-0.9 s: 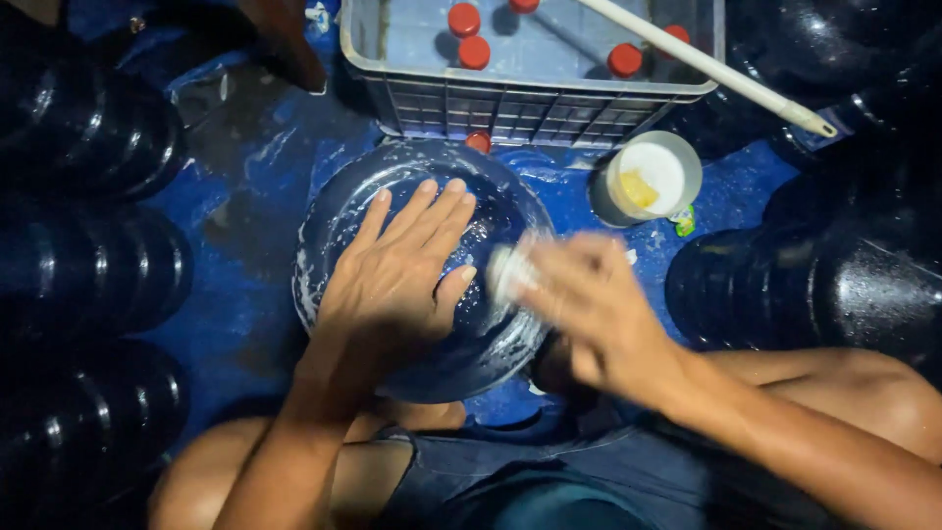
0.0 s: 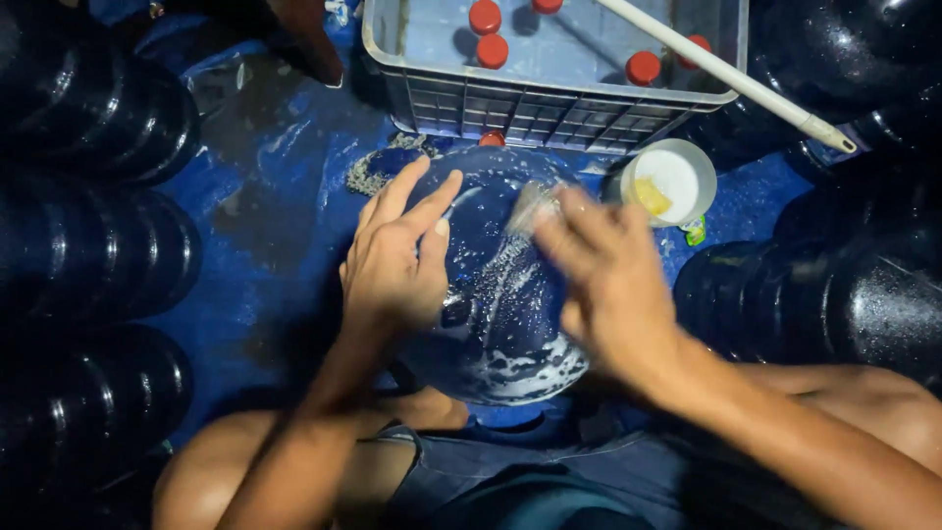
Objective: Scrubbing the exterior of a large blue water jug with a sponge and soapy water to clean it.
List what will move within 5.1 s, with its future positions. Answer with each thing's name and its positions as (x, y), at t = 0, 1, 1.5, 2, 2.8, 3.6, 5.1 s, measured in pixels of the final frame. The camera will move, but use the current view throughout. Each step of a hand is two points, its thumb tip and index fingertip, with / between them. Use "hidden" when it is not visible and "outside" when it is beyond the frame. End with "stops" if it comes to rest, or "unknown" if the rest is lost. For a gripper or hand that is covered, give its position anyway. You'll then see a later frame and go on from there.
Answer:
large blue water jug: (486, 277) (490, 282) (496, 288) (512, 276) (519, 288) (428, 273) (430, 288)
soapy scrubbing sponge: (536, 211) (519, 266) (529, 198) (485, 288) (485, 304) (548, 320) (546, 210)
left hand: (437, 225)/(458, 174) (420, 214)/(444, 167) (430, 221)/(454, 175) (438, 217)/(455, 168) (445, 220)/(468, 177) (341, 226)/(380, 146) (508, 304)/(528, 235)
right hand: (585, 292)/(538, 210) (597, 294)/(520, 267) (589, 265)/(538, 191) (550, 337)/(493, 293) (551, 332)/(490, 307) (564, 350)/(561, 329) (569, 259)/(558, 207)

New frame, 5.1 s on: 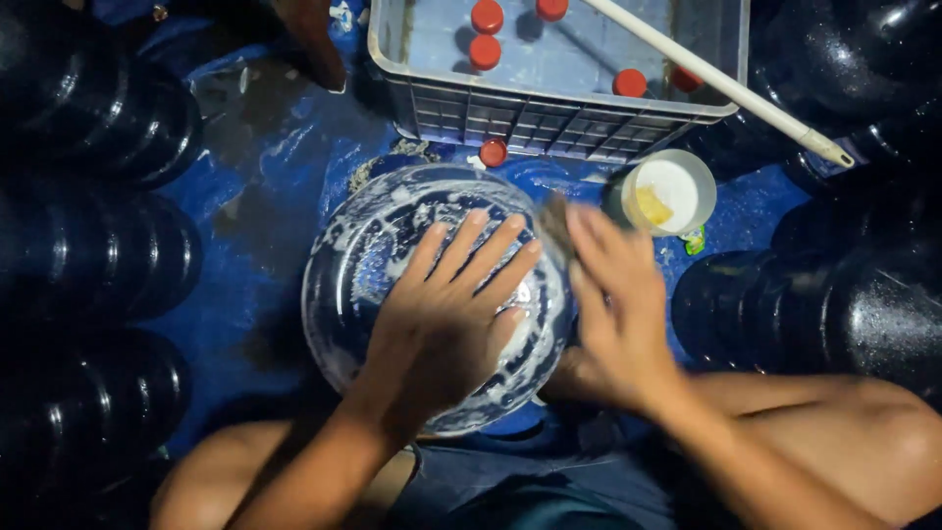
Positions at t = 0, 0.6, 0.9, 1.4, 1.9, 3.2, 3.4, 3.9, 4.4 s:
large blue water jug: (439, 299) (472, 306) (457, 307) (432, 295) (480, 300) (471, 287) (475, 251) (457, 226) (419, 208)
soapy scrubbing sponge: (555, 224) (345, 237) (470, 173) (562, 302) hidden (470, 222) (420, 270) (469, 343) (558, 253)
left hand: (516, 316)/(537, 248) (555, 327)/(534, 318) (543, 331)/(562, 275) (512, 314)/(521, 244) (541, 330)/(527, 292) (412, 259)/(432, 187) (380, 214)/(390, 146) (344, 214)/(358, 140) (371, 219)/(352, 166)
right hand: (577, 272)/(566, 220) (427, 228)/(329, 245) (523, 189)/(465, 155) (584, 353)/(576, 306) (320, 317)/(283, 328) (546, 263)/(470, 227) (502, 302)/(412, 278) (500, 371)/(431, 360) (559, 278)/(576, 236)

